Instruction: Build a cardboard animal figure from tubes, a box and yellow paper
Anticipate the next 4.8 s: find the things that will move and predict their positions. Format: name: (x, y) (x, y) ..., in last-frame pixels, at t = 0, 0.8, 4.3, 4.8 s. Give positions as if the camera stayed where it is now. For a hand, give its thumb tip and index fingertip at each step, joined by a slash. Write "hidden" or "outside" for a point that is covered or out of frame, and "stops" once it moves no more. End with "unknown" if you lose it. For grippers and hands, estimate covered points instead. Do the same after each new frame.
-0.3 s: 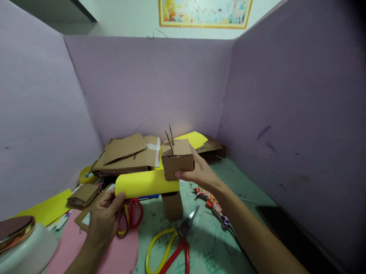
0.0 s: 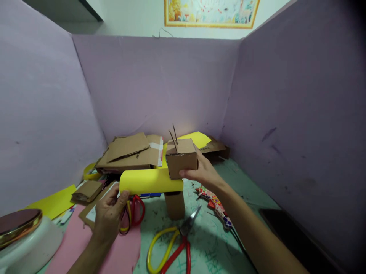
yellow paper-covered tube: (151, 182) (152, 181) (125, 155) (190, 168)
small cardboard box with antennae: (182, 158) (184, 158) (222, 172) (222, 172)
left hand: (129, 189)/(129, 182) (114, 186)/(121, 185) (117, 171)/(110, 172) (174, 162)/(173, 162)
right hand: (179, 173)/(183, 139) (181, 172)/(186, 139) (230, 185)/(234, 173) (226, 197)/(225, 191)

